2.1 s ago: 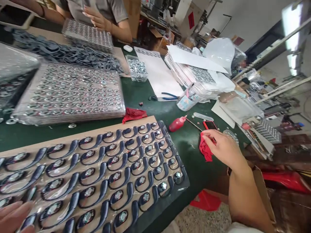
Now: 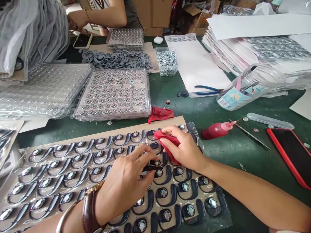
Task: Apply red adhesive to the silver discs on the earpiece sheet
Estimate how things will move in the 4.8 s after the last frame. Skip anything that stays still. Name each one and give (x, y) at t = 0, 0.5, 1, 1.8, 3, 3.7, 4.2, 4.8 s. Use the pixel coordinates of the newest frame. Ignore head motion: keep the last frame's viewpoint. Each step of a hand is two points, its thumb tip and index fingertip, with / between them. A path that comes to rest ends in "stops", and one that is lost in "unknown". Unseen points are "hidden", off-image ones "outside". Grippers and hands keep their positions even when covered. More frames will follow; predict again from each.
red wiping cloth: (168, 144) (168, 145) (165, 146) (154, 154) (155, 153) (237, 163) (299, 222) (299, 222)
black tweezers: (152, 168) (143, 179) (146, 175) (139, 187) (140, 192) (148, 179) (139, 177) (120, 187)
left hand: (148, 166)/(157, 160) (140, 172)/(155, 165) (139, 173)/(155, 162) (138, 173)/(154, 165) (131, 180)/(151, 165) (144, 169)/(153, 166) (134, 170)/(147, 160) (121, 177)/(134, 170)
right hand: (163, 139)/(160, 133) (162, 143)/(159, 139) (163, 145)/(158, 143) (165, 156)/(163, 163) (170, 154)/(160, 163) (228, 159)/(228, 156) (199, 135)/(188, 132) (168, 102)/(167, 101)

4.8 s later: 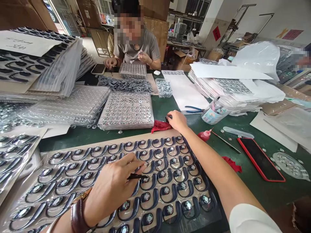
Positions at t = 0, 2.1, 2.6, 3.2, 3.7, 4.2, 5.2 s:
red wiping cloth: (233, 164) (233, 164) (233, 164) (231, 156) (233, 161) stops
black tweezers: (136, 177) (133, 181) (132, 181) (174, 178) (168, 176) (163, 175) hidden
small silver disc: (167, 117) (172, 152) hidden hidden hidden hidden hidden
left hand: (137, 169)/(145, 165) (149, 178)/(143, 192) (148, 183)/(144, 190) (181, 173)/(187, 170) (176, 191)/(193, 182) (181, 179)/(170, 196) (165, 186)/(159, 195)
right hand: (167, 117)/(167, 116) (175, 156)/(170, 150) (211, 154)/(209, 152) (227, 146)/(219, 139) (238, 143)/(235, 135) (221, 169)/(222, 156) (197, 200)/(185, 196)

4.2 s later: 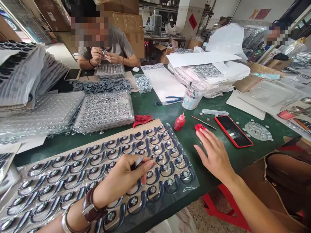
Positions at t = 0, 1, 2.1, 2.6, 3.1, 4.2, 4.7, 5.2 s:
black tweezers: (138, 162) hidden hidden hidden hidden (115, 181) hidden hidden
small silver disc: hidden hidden (129, 205) hidden hidden (116, 157) (130, 147) (138, 142)
left hand: (153, 162)/(147, 179) (141, 172)/(138, 181) (133, 199)/(132, 211) (131, 195)/(124, 207) (121, 178)/(121, 186) (124, 163)/(121, 177) (122, 150)/(131, 143) (126, 153)/(135, 142)
right hand: (196, 148)/(195, 135) (170, 176)/(159, 175) (155, 180)/(141, 187) (151, 183)/(141, 186) (154, 166)/(145, 161) (130, 189)/(129, 171) (155, 137)/(146, 126) (151, 135)/(143, 127)

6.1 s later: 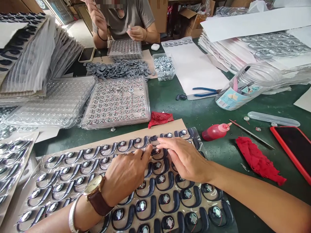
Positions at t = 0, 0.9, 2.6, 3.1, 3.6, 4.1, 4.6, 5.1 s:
black tweezers: hidden hidden (204, 221) (241, 208) (262, 201) (263, 198) (189, 208) (169, 204)
small silver disc: hidden hidden hidden hidden (141, 115) (147, 140) (160, 190) (154, 208)
left hand: (140, 160)/(149, 147) (138, 160)/(152, 145) (181, 229)/(192, 194) (130, 122)/(130, 120) (145, 116)/(144, 107) (147, 106)/(141, 108) (158, 195)/(155, 183) (148, 210)/(147, 200)
right hand: (172, 152)/(158, 140) (172, 156)/(155, 144) outside/(180, 197) unknown

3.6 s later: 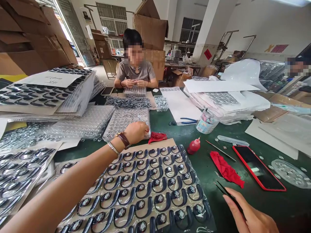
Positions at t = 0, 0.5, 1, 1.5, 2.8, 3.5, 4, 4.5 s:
black tweezers: (230, 197) (228, 191) (177, 187) (164, 185) (191, 182) (169, 189) (171, 186) (169, 193)
small silver disc: (147, 133) (151, 147) (160, 172) (156, 182) hidden (160, 186) (157, 177) (156, 185)
left hand: (150, 133)/(149, 127) (153, 126)/(148, 127) (159, 171)/(156, 171) (153, 178)/(151, 180) (163, 173)/(158, 180) (159, 177)/(159, 190) (158, 197)/(154, 178) (155, 188)/(154, 187)
right hand: (231, 204)/(226, 191) (230, 196)/(224, 187) (178, 193)/(172, 181) (172, 197)/(163, 184) (184, 184)/(181, 175) (173, 194)/(165, 185) (167, 189)/(160, 178) (161, 194)/(161, 194)

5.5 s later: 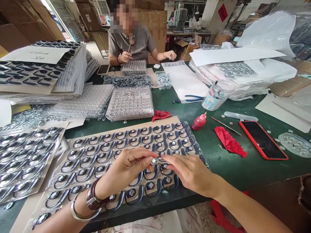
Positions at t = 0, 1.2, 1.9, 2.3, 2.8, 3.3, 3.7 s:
black tweezers: (164, 161) (185, 147) (163, 158) (147, 127) hidden hidden hidden
small silver disc: (155, 161) (180, 142) (163, 146) (153, 122) (156, 127) stops
left hand: (153, 160)/(159, 157) (111, 125)/(106, 121) (166, 149)/(172, 154) (154, 128)/(147, 137) (152, 126)/(151, 129) (153, 127)/(154, 127) (152, 128)/(154, 126)
right hand: (171, 165)/(162, 158) (188, 151)/(183, 147) (171, 165)/(167, 152) (168, 151)/(162, 138) (169, 127)/(162, 124) stops

